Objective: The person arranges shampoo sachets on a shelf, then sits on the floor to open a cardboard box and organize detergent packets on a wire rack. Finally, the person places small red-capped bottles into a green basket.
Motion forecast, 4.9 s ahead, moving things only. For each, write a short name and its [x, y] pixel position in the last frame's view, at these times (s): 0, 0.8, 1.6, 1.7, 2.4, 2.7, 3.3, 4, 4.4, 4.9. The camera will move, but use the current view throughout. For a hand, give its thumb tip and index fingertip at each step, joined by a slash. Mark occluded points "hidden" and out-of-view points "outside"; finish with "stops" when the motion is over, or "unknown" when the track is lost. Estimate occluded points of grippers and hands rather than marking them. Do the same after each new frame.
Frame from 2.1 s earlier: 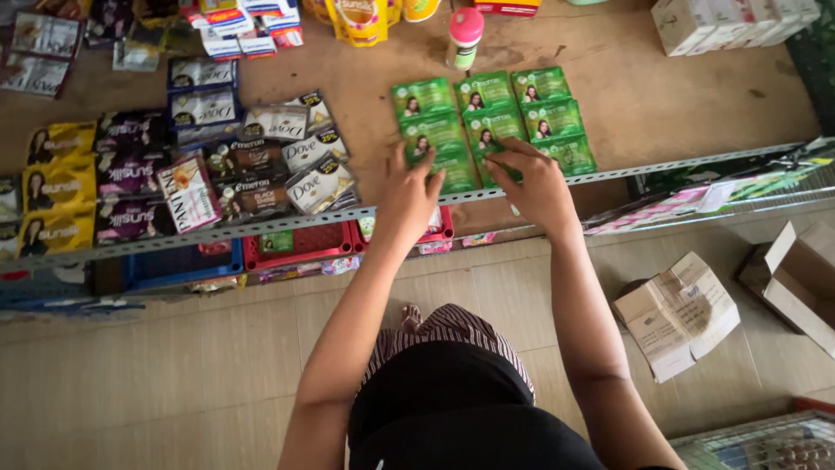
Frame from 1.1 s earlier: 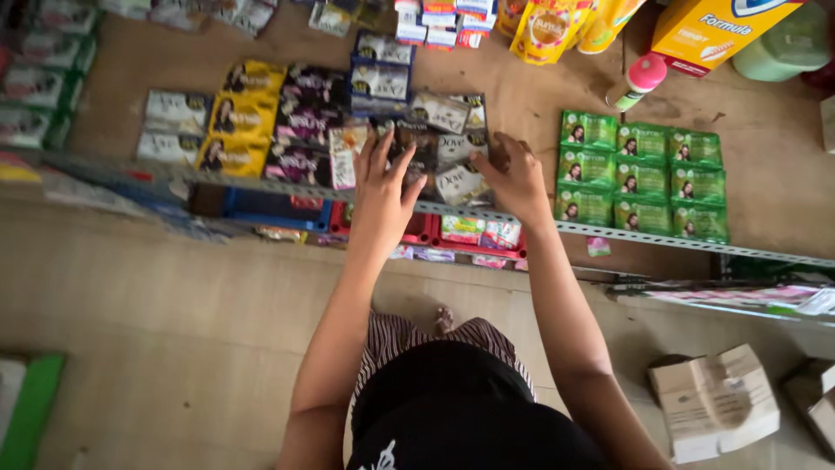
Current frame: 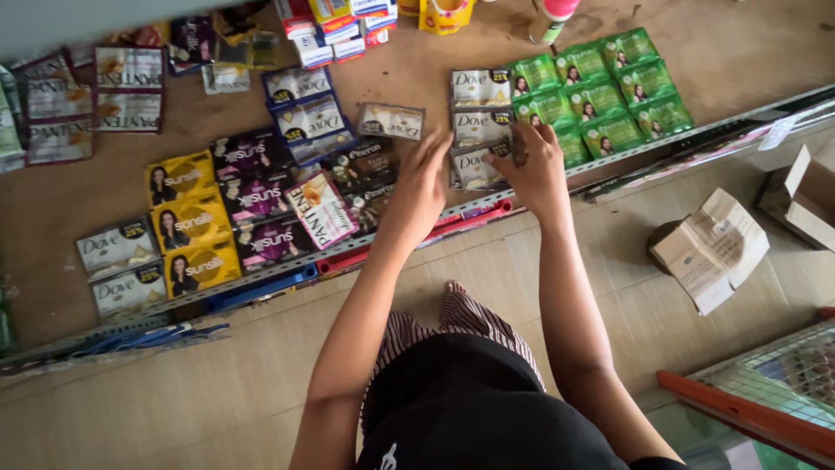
strip of white Dove sachets: [481, 128] [472, 133] [450, 187] stops
single white Dove sachet: [391, 121] [391, 121] [506, 134] [506, 148] [497, 199] stops
black Emeron sachet bundle: [365, 180] [365, 180] [365, 180] [365, 180] [341, 203] [359, 191] [435, 180] [426, 195] [413, 224] [325, 302]
left hand: [437, 177]/[448, 137] [455, 176]/[456, 140] [368, 236]/[361, 203] [368, 234]/[357, 197] [306, 275]/[271, 248] [288, 275]/[261, 248] [402, 213]/[395, 184] [411, 204]/[400, 174] [368, 225]/[350, 195] [308, 272]/[260, 256]
right hand: [492, 159]/[515, 126] [497, 157]/[505, 126] [498, 133]/[504, 128] [494, 146]/[505, 136] [331, 232]/[344, 196] [373, 212]/[376, 178] [447, 188]/[454, 152] [446, 200]/[455, 162] [439, 205]/[451, 168] [352, 256]/[349, 219]

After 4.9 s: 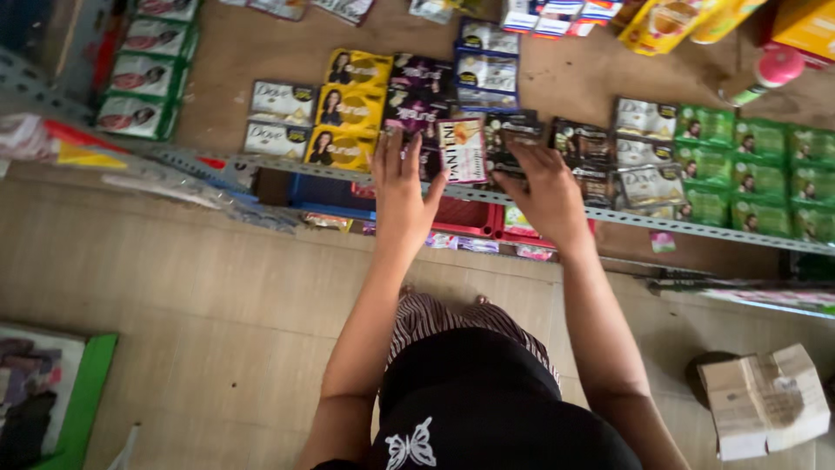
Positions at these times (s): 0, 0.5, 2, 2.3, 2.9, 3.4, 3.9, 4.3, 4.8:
pink and white Pantene sachet pair: [462, 150] [471, 161] [478, 173] [489, 198] [518, 209] [493, 183] [493, 183] [483, 181] [486, 182]
left hand: [446, 171]/[417, 134] [346, 151]/[306, 125] [454, 184]/[455, 159] [425, 190]/[430, 173] [468, 240]/[468, 230] [471, 229]/[468, 220] [471, 238]/[469, 222] [463, 243]/[462, 232] [458, 246]/[458, 233]
right hand: [495, 175]/[510, 141] [455, 172]/[468, 140] [509, 180]/[512, 164] [517, 210]/[518, 197] [530, 215]/[529, 211] [519, 230]/[518, 222] [514, 188]/[526, 191] [490, 188]/[498, 191] [487, 185]/[528, 179]

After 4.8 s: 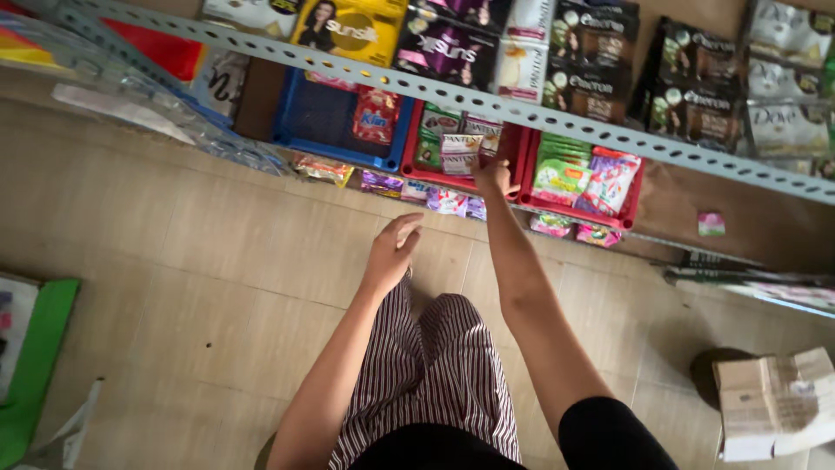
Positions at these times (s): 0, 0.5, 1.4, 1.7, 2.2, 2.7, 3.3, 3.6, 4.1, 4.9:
pink and white Pantene sachet pair: [461, 154] [482, 157] [589, 460] [554, 405] [518, 290] [494, 163] stops
left hand: [417, 232]/[419, 216] [418, 233]/[422, 220] [488, 278]/[491, 253] [481, 273]/[480, 251] [446, 239]/[448, 223] [409, 211]/[416, 198] [458, 245]/[458, 201] [486, 253]/[494, 208] [487, 247]/[496, 203] [497, 248]/[494, 201]
right hand: [466, 152]/[514, 150] [499, 163]/[489, 166] [540, 287]/[529, 277] [519, 281]/[515, 266] [511, 239]/[508, 231] [492, 171]/[505, 162] [485, 231]/[506, 208] [504, 242]/[535, 221] [512, 193]/[515, 178] [507, 171]/[517, 156]

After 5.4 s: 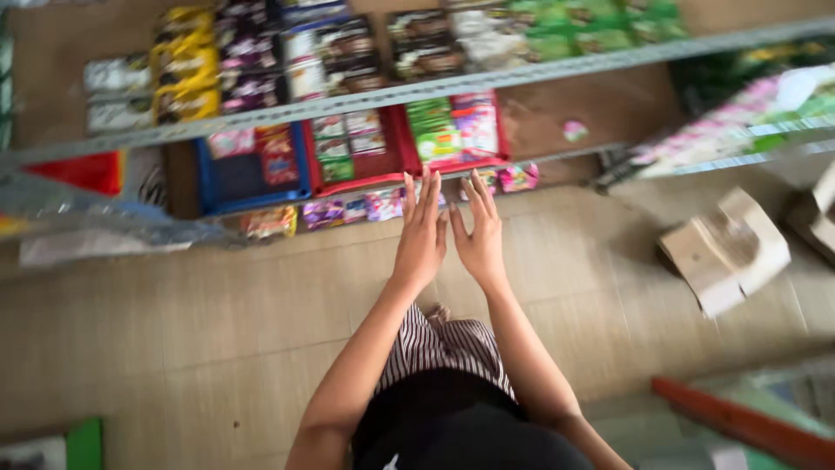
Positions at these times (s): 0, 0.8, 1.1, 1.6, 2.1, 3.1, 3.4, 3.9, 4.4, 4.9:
brown cardboard box: [817, 211] [817, 211] [817, 211] [817, 211] [817, 211] [817, 211] outside outside outside outside
left hand: [441, 217]/[436, 174] [690, 366]/[722, 330] [758, 437]/[790, 403] outside outside [811, 299]/[828, 277] [767, 281]/[753, 257] outside outside outside
right hand: [455, 208]/[465, 178] [683, 369]/[731, 356] [753, 441]/[809, 433] outside outside outside outside outside outside outside

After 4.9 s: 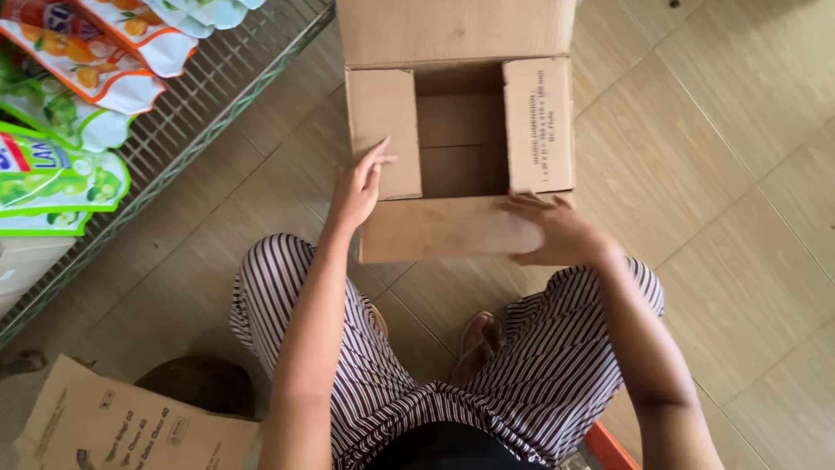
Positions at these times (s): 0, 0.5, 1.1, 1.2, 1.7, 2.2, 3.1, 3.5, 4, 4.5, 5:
brown cardboard box: [459, 133] [463, 125] [477, 122] [482, 115] [467, 102] [461, 81] [474, 104] [478, 91] [472, 81] stops
left hand: [378, 163]/[386, 136] [316, 138]/[356, 123] [371, 92]/[338, 61] [385, 38]/[348, 8] [427, 10]/outside outside [463, 174]/[421, 81] [466, 165]/[421, 80] [467, 162]/[414, 73] [471, 156]/[420, 71] [471, 153]/[418, 69]
right hand: [511, 260]/[501, 201] [522, 175]/[527, 149] [514, 158]/[525, 121] [502, 164]/[523, 132] [557, 109]/[582, 117] [557, 90]/[565, 95] [542, 109]/[551, 102] [604, 107]/[586, 101] [604, 126]/[582, 112] [520, 182]/[509, 138] [549, 177]/[553, 138]

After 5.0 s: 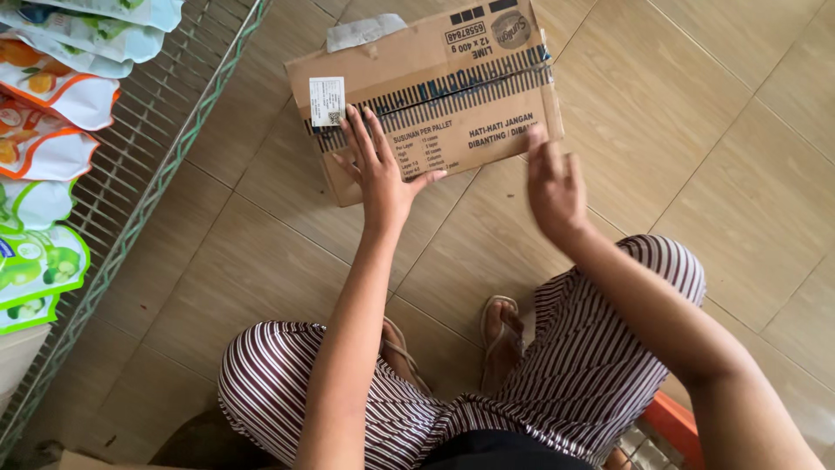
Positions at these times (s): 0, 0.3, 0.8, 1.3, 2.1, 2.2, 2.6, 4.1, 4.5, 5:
brown cardboard box: [428, 103] [422, 104] [425, 107] [425, 106] [420, 101] [419, 101] [418, 100] [467, 84] [496, 62] [476, 73]
left hand: [445, 176]/[365, 111] [443, 176]/[364, 112] [446, 177]/[366, 116] [445, 179]/[365, 117] [440, 172]/[361, 113] [441, 176]/[363, 114] [442, 176]/[362, 117] [415, 160]/[376, 157] [386, 152]/[404, 134] [204, 274]/[278, 222]
right hand: [535, 174]/[527, 136] [516, 187]/[509, 144] [518, 147]/[495, 121] [521, 153]/[511, 112] [476, 169]/[449, 152] [468, 180]/[446, 145] [462, 173]/[447, 140] [520, 124]/[502, 106] [491, 132]/[511, 91] [451, 175]/[459, 142]

